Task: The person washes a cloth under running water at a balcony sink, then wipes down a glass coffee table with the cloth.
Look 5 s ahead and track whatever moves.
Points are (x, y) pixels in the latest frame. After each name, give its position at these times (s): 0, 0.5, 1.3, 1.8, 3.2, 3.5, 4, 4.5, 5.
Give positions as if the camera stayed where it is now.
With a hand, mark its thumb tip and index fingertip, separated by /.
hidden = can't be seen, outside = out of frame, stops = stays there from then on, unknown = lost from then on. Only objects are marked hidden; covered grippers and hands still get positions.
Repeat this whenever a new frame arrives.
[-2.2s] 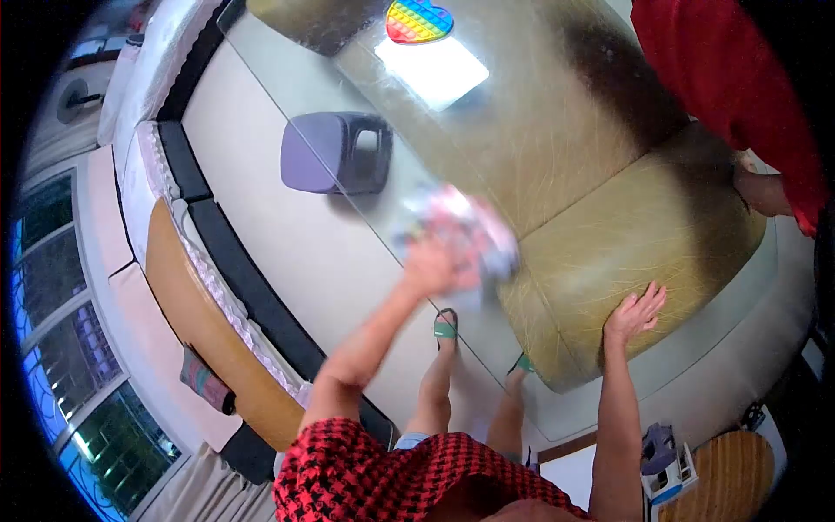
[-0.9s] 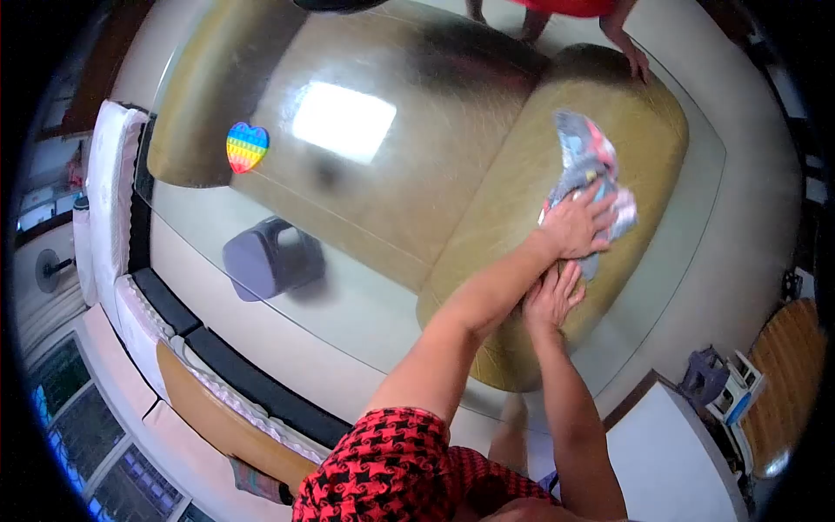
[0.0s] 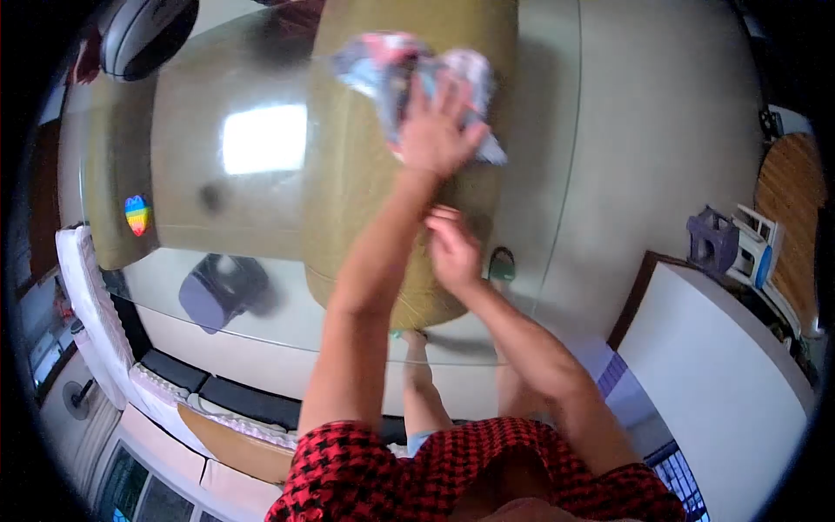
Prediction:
pink, grey and blue cloth: (420, 94) (261, 257) (521, 218) (516, 226) (542, 85) (525, 63) (532, 57) (410, 98) outside
left hand: (471, 130)/(454, 89) (298, 257)/(285, 233) (556, 252)/(561, 234) (548, 288)/(555, 261) (417, 175)/(392, 148) (415, 177)/(391, 149) (411, 181)/(389, 156) stops
right hand: (437, 233)/(429, 220) (558, 343)/(557, 337) (566, 334)/(565, 326) (576, 266)/(557, 255) (553, 51)/(562, 57) (486, 64)/(495, 29) (520, 51)/(518, 18) (413, 130)/(374, 98) outside

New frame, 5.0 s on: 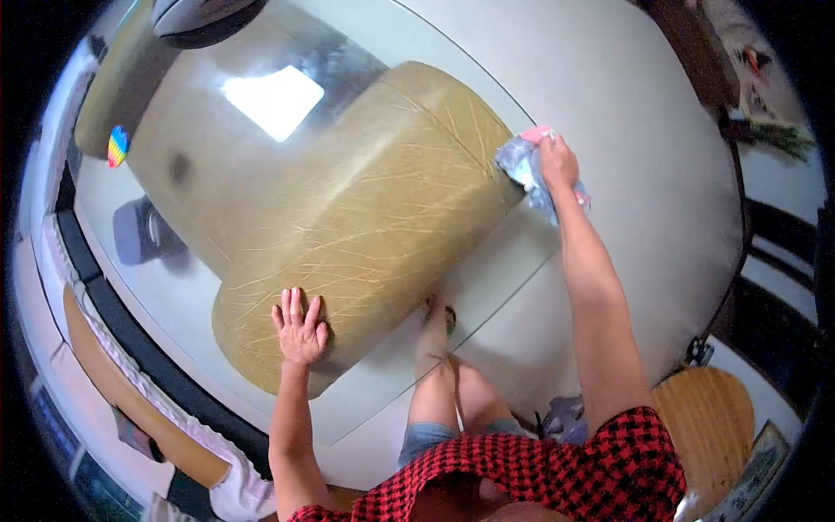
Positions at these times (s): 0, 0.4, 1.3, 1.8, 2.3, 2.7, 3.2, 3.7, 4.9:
pink, grey and blue cloth: (535, 167) (443, 72) (311, 48) (296, 81) (230, 163) (291, 301) (248, 198) (180, 337) (429, 120)
left hand: (319, 323)/(316, 297) (322, 326)/(319, 302) (318, 250)/(289, 242) (322, 248)/(292, 243) (311, 241)/(284, 236) (322, 365)/(306, 375) (313, 388)/(295, 394) (318, 384)/(298, 387) (384, 202)/(334, 204)
right hand: (546, 144)/(553, 140) (429, 33)/(445, 35) (271, 80)/(275, 51) (296, 88)/(278, 88) (223, 189)/(212, 175) (260, 280)/(255, 276) (243, 218)/(226, 185) (195, 353)/(179, 349) (439, 150)/(413, 123)

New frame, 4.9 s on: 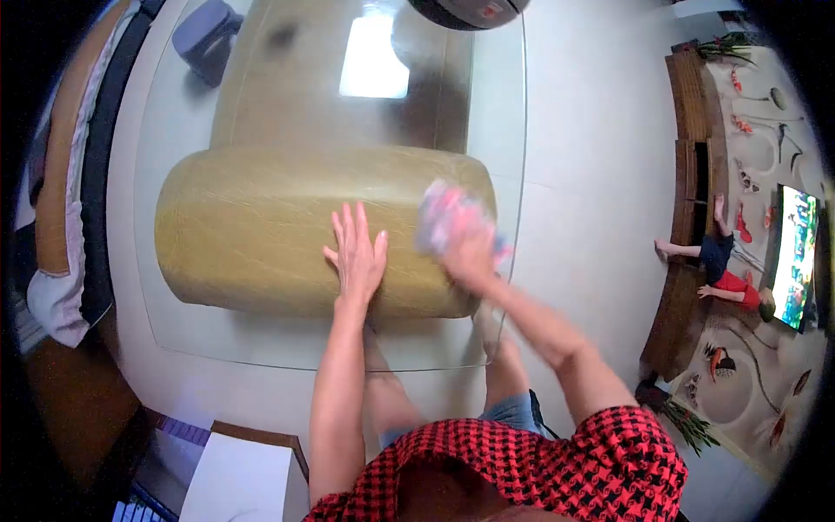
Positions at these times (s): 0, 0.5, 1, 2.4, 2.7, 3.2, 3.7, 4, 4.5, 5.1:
pink, grey and blue cloth: (457, 224) (480, 132) (471, 176) (419, 84) outside (436, 105) outside outside outside outside
rainbow heart-shaped pop-it toy: outside outside outside outside outside outside outside outside outside (330, 53)
black and grey basketball: (467, 9) (467, 9) (467, 9) (335, 211) (340, 209) (348, 200) (345, 218) stops
left hand: (381, 242)/(354, 209) (414, 244)/(366, 200) (413, 145)/(380, 121) (324, 184)/(276, 202) (327, 195)/(278, 220) (342, 182)/(294, 214) (385, 28)/(363, 26) outside (277, 11)/(258, 22) (318, 85)/(304, 94)
right hand: (442, 246)/(447, 216) (482, 145)/(472, 125) (478, 189)/(462, 174) (431, 98)/(404, 89) outside (446, 116)/(419, 112) outside (436, 8)/outside outside outside

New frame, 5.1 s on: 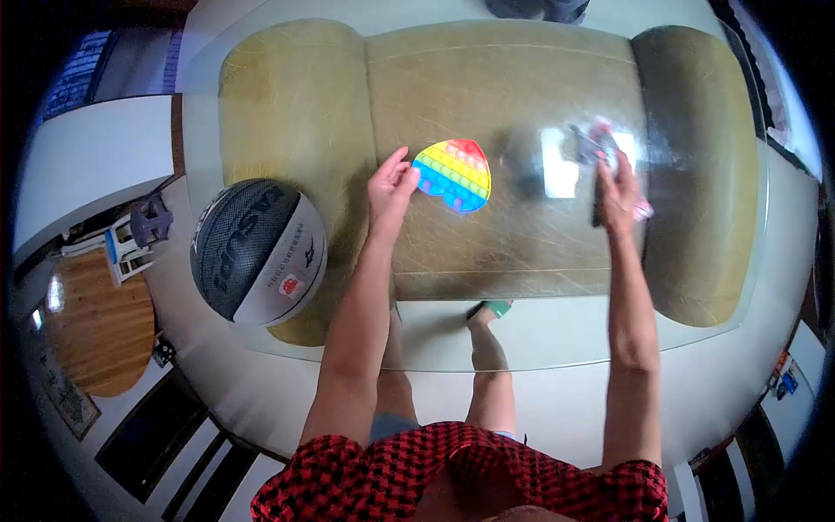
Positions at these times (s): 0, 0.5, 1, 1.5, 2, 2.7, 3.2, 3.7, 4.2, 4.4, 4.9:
pink, grey and blue cloth: (605, 159) (481, 192) (483, 200) (588, 279) (478, 210) (551, 234) (468, 232) (503, 231) (542, 242) (588, 232) (441, 127)
rainbow heart-shaped pop-it toy: (453, 174) (455, 185) (460, 232) (452, 194) (445, 241) (436, 249) (447, 252) (461, 249) (424, 204) (332, 179) (319, 178)
left hand: (411, 167)/(406, 150) (425, 164)/(424, 154) (438, 171)/(441, 161) (450, 238)/(461, 225) (430, 183)/(427, 182) (432, 266)/(426, 250) (439, 292)/(442, 265) (443, 293)/(451, 268) (435, 263)/(418, 234) (393, 210)/(353, 196) (403, 127)/(376, 109)
right hand: (599, 161)/(606, 149) (485, 220)/(495, 206) (464, 225)/(455, 214) (606, 246)/(592, 248) (453, 221)/(446, 208) (569, 211)/(556, 197) (466, 235)/(456, 228) (491, 258)/(482, 249) (543, 243)/(537, 225) (600, 219)/(608, 192) (445, 120)/(458, 84)

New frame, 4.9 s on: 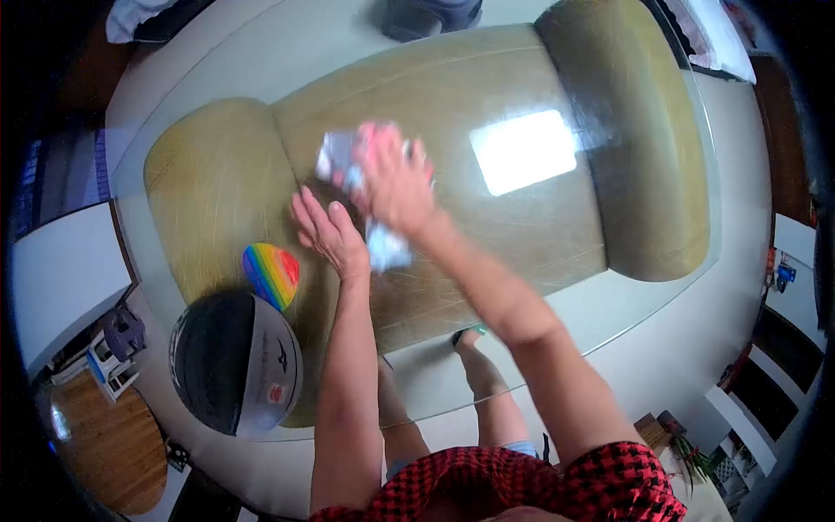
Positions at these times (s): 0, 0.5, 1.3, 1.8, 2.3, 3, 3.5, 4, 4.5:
pink, grey and blue cloth: (372, 189) (592, 109) (638, 93) (352, 28) (609, 23) (572, 9) outside (527, 1) outside
right hand: (373, 181)/(376, 139) (582, 102)/(591, 102) (621, 83)/(639, 85) (335, 41)/(323, 22) (587, 10)/(599, 5) (555, 10)/outside outside (518, 7)/outside outside

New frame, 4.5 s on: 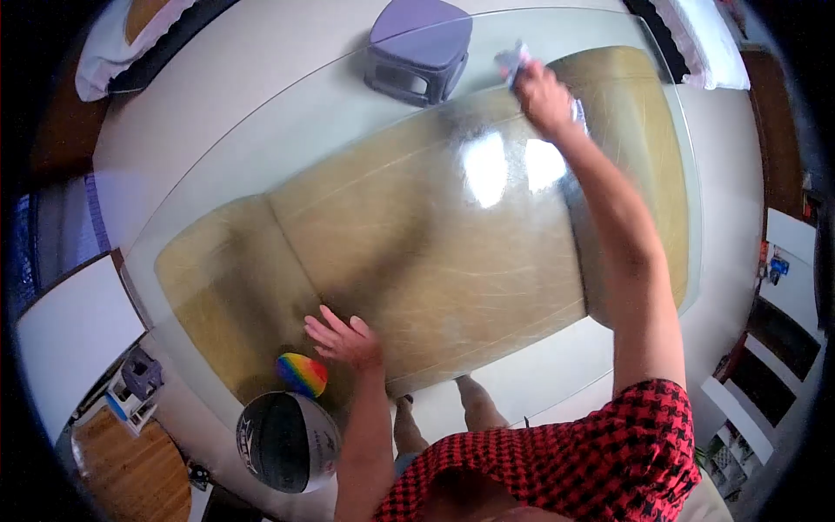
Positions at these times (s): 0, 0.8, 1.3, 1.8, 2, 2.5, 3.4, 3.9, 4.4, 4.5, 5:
pink, grey and blue cloth: (532, 81) (555, 86) (552, 88) (549, 84) (550, 80) (450, 316) (480, 372) (571, 322) (537, 391) (608, 350) (509, 398)
right hand: (523, 94)/(518, 86) (517, 81)/(548, 63) (514, 81)/(554, 56) (520, 76)/(548, 51) (528, 76)/(536, 50) (436, 316)/(425, 290) (478, 383)/(463, 371) (524, 313)/(535, 294) (532, 402)/(535, 389) (593, 360)/(605, 349) (498, 407)/(502, 396)

